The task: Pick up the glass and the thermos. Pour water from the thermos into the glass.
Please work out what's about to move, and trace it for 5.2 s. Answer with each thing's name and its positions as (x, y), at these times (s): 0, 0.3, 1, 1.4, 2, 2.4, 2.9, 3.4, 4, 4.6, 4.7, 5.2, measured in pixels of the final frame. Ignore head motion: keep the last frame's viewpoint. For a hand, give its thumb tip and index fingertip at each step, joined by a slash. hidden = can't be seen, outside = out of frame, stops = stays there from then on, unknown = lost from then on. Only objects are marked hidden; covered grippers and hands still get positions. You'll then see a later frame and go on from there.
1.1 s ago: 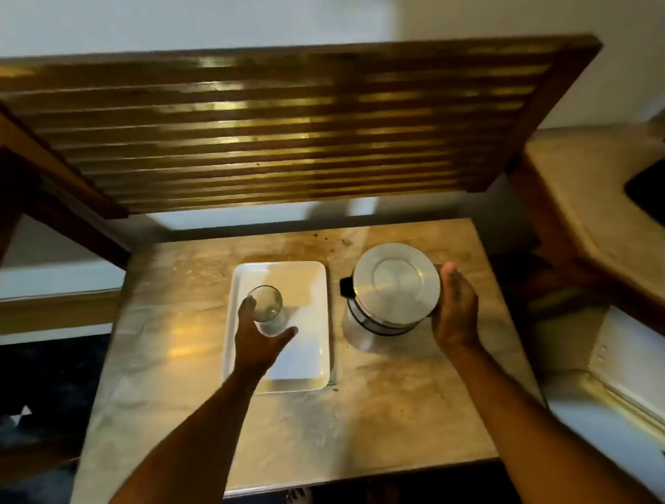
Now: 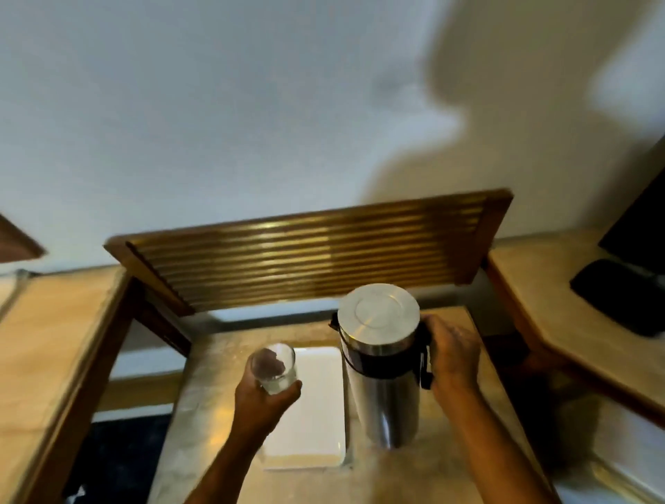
clear drinking glass: (275, 371) (242, 303) (130, 82) (121, 100) (140, 95) (137, 75) (136, 79) (157, 83) (165, 84) (172, 85) stops
steel thermos with blue handle: (382, 364) (381, 301) (404, 114) outside outside outside outside hidden outside outside outside outside
left hand: (301, 389)/(276, 361) (286, 335)/(253, 288) (195, 112)/(130, 52) (176, 119)/(120, 62) (192, 121)/(138, 58) (184, 93)/(144, 43) (181, 93)/(145, 48) (206, 94)/(152, 38) (211, 95)/(164, 44) (213, 97)/(169, 45) (210, 97)/(167, 45) (214, 100)/(162, 49)
right hand: (420, 318)/(418, 335) (450, 181)/(444, 202) outside unknown

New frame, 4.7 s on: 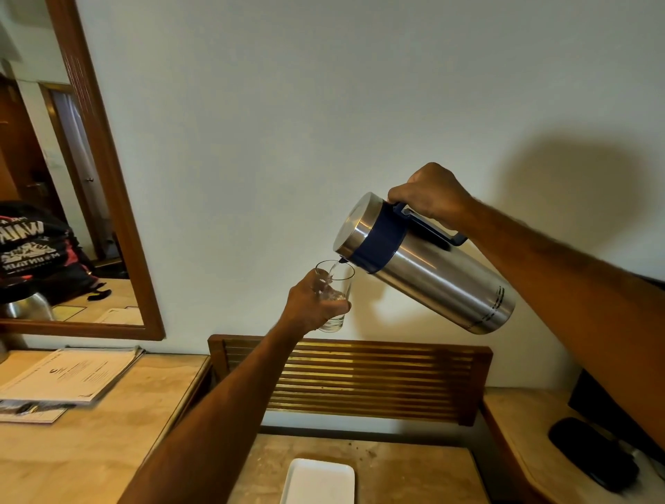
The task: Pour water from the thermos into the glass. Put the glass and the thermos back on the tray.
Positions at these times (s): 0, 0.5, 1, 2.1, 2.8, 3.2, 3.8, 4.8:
clear drinking glass: (334, 295) (332, 296) (335, 295) (333, 294) (333, 299) (337, 313) (314, 417) (322, 498)
steel thermos with blue handle: (423, 266) (424, 265) (423, 264) (424, 263) (422, 286) (408, 327) (403, 425) (388, 477)
left hand: (349, 303)/(332, 280) (349, 304)/(331, 282) (352, 304)/(335, 280) (351, 303)/(333, 277) (353, 307)/(337, 282) (354, 327)/(341, 299) (333, 434)/(312, 404) outside/(323, 492)
right hand: (391, 201)/(407, 208) (390, 201)/(407, 210) (385, 200)/(404, 208) (388, 196)/(408, 205) (404, 216)/(422, 231) (432, 270)/(436, 283) (438, 410)/(431, 406) (417, 478)/(416, 484)

